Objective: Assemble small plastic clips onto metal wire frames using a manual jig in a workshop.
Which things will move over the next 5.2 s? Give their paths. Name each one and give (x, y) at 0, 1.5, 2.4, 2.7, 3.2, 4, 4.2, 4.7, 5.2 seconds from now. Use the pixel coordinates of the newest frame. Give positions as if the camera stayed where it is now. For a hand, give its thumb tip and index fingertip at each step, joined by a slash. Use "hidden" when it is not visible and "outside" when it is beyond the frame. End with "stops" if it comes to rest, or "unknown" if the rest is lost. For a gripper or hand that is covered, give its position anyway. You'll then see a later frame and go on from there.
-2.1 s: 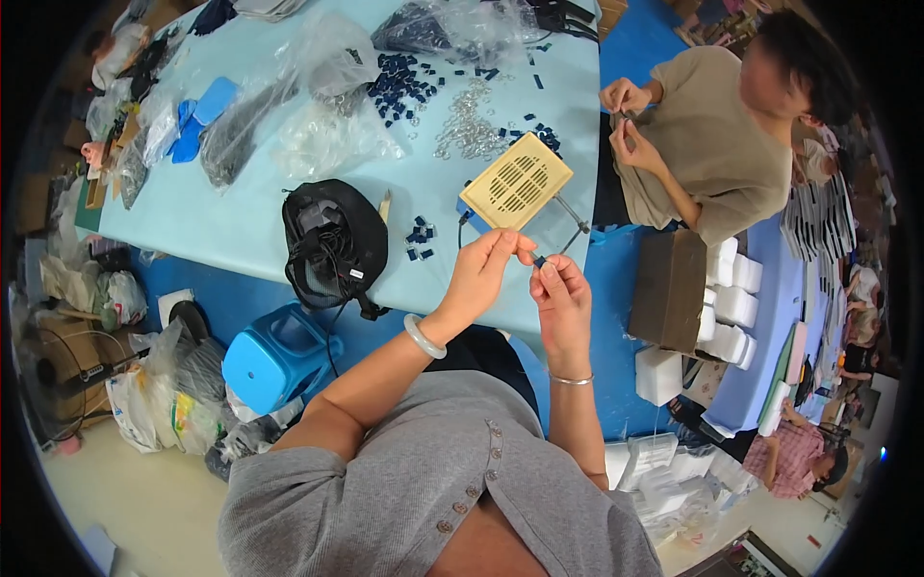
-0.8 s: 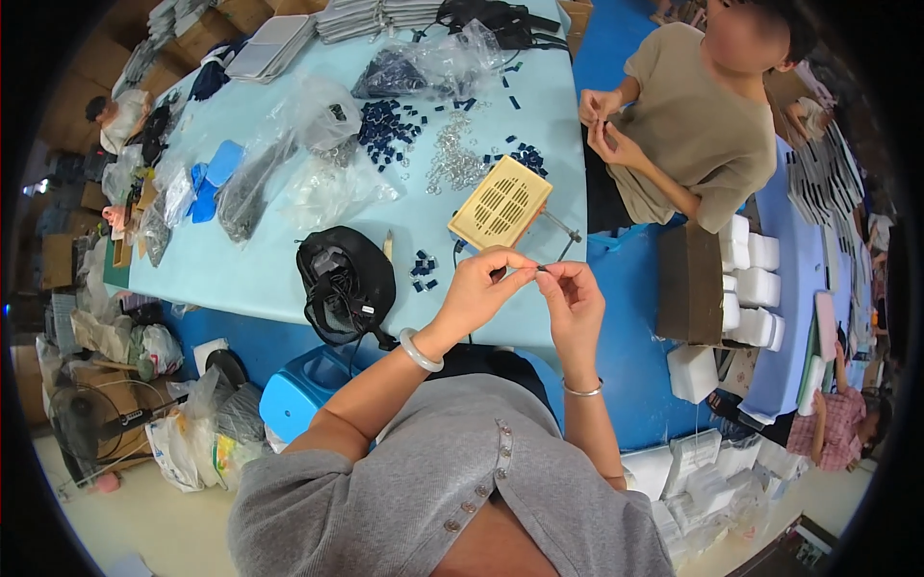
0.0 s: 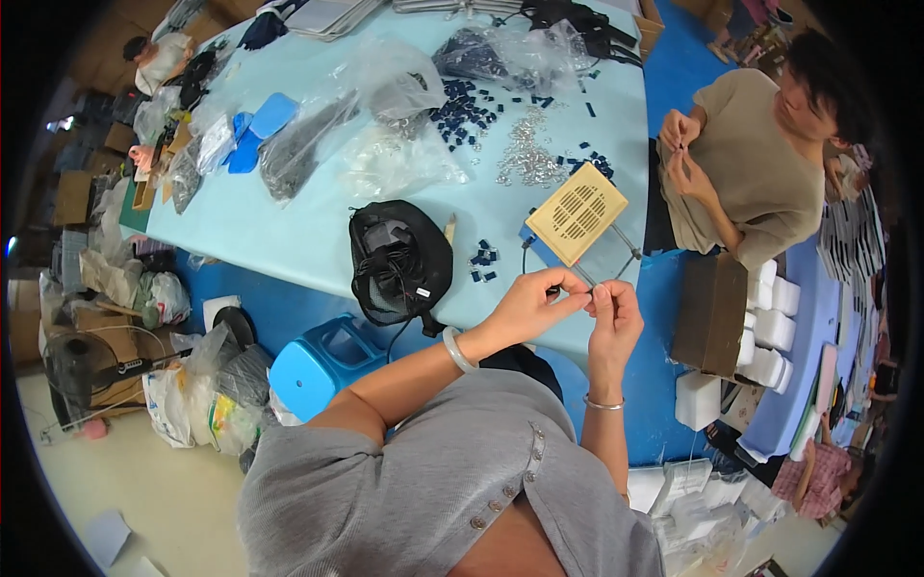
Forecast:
navy strap loop with metal ring: (592, 293) (453, 198) (443, 193) stops
navy strap loop with metal ring: hidden hidden (489, 249) (503, 261) (524, 268) (533, 272) (533, 274) (537, 273) (525, 271)
left hand: (581, 296)/(579, 293) (448, 198)/(447, 196) (482, 239)/(504, 222) (494, 248)/(517, 236) (509, 267)/(515, 262) (518, 282)/(524, 264) (520, 283)/(526, 263) (524, 283)/(531, 263) (511, 278)/(518, 261)
right hand: (599, 285)/(596, 291) (504, 316)/(501, 306) (503, 266)/(505, 255) (507, 266)/(513, 259) (528, 272)/(524, 271) (537, 277)/(538, 267) (537, 277)/(539, 270) (539, 276)/(540, 270) (526, 278)/(531, 266)

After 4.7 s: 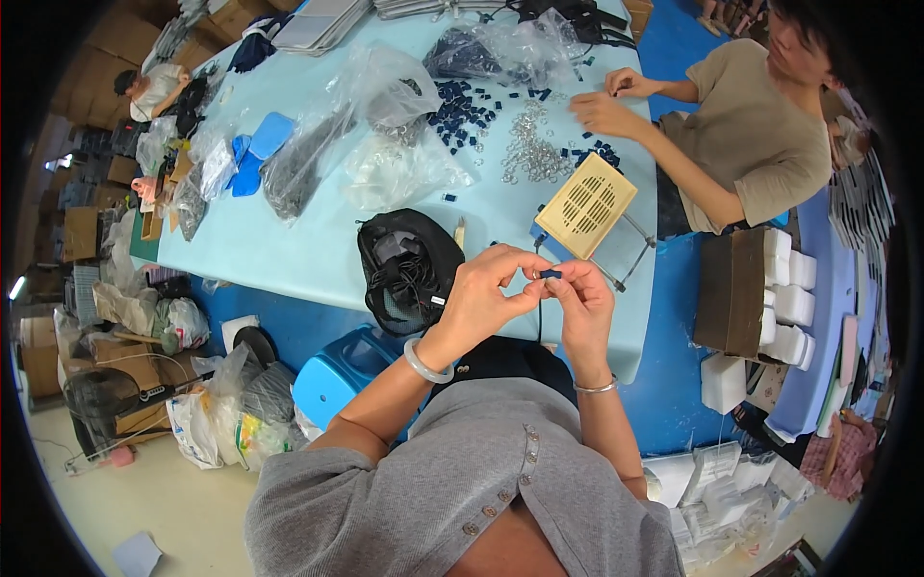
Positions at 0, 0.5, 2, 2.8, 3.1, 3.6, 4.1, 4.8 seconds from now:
navy strap loop with metal ring: (550, 274) (537, 273) (533, 287) (547, 282) (558, 289) (593, 310) (643, 323) (636, 312)
left hand: (537, 285)/(543, 265) (524, 281)/(529, 264) (523, 289)/(518, 287) (535, 290)/(529, 288) (544, 296)/(539, 292) (583, 316)/(590, 301) (632, 331)/(641, 316) (628, 319)/(630, 312)
right hand: (552, 277)/(553, 271) (540, 280)/(543, 266) (540, 288)/(558, 280) (550, 288)/(554, 286) (560, 294)/(558, 292) (597, 316)/(590, 311) (643, 333)/(644, 326) (632, 321)/(633, 317)

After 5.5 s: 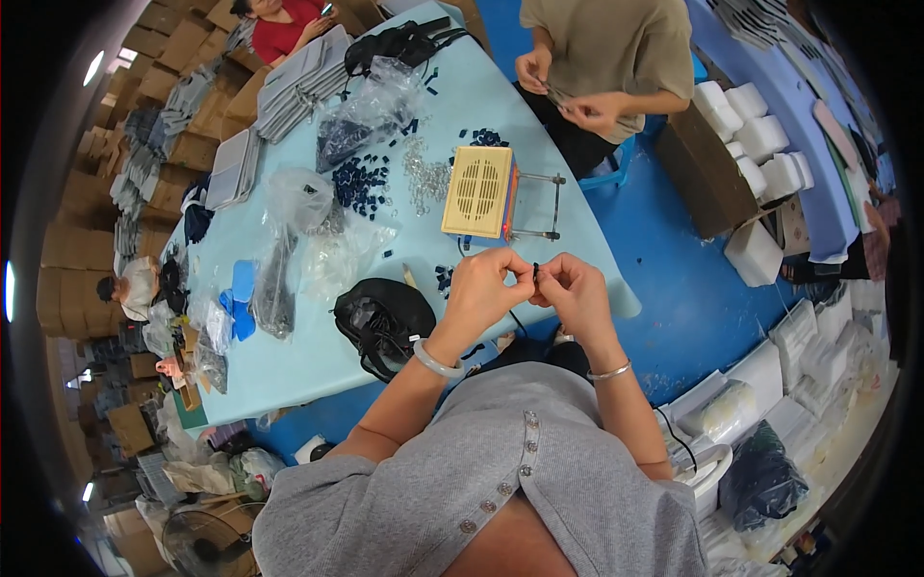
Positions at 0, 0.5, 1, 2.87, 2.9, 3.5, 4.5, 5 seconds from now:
navy strap loop with metal ring: (536, 271) (540, 270) (541, 274) (548, 271) (551, 269) (577, 217) (574, 211) (572, 209)
left hand: (527, 278)/(520, 275) (530, 279)/(525, 272) (530, 283)/(531, 265) (532, 280)/(532, 271) (531, 279)/(531, 270) (520, 305)/(524, 302) (512, 309)/(516, 307) (515, 308)/(517, 306)
right hand: (540, 270)/(540, 279) (546, 273)/(541, 277) (547, 278)/(543, 277) (549, 277)/(552, 267) (552, 274)/(555, 265) (580, 217)/(583, 213) (578, 214)/(580, 211) (575, 213)/(577, 209)

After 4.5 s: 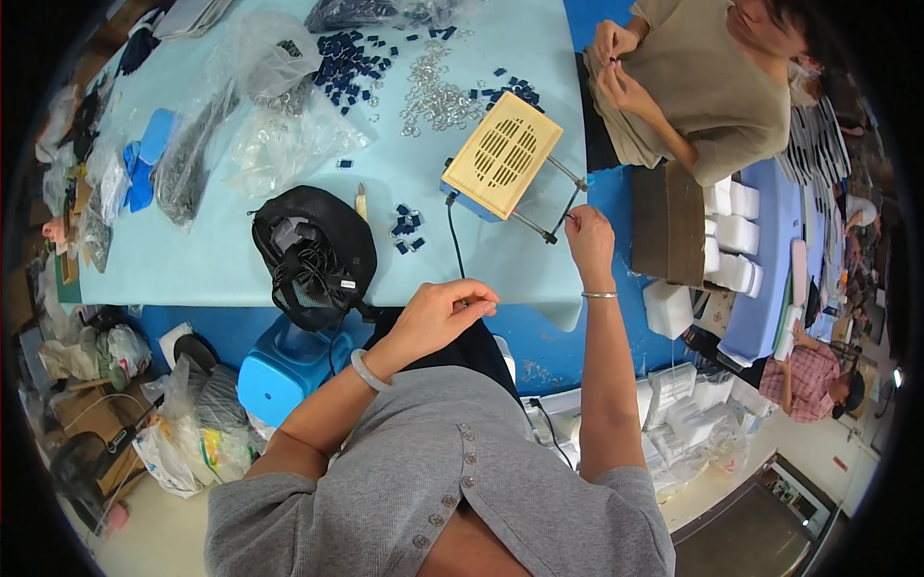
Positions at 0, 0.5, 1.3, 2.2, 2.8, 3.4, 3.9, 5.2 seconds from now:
navy strap loop with metal ring: (569, 213) (568, 210) (569, 215) (517, 240) (500, 245) (496, 249) (491, 258) (487, 253)
right hand: (571, 218)/(574, 217) (570, 215)/(574, 213) (571, 218)/(574, 217) (529, 244)/(518, 246) (505, 259)/(514, 246) (500, 259)/(506, 257) (496, 265)/(504, 267) (492, 257)/(493, 262)

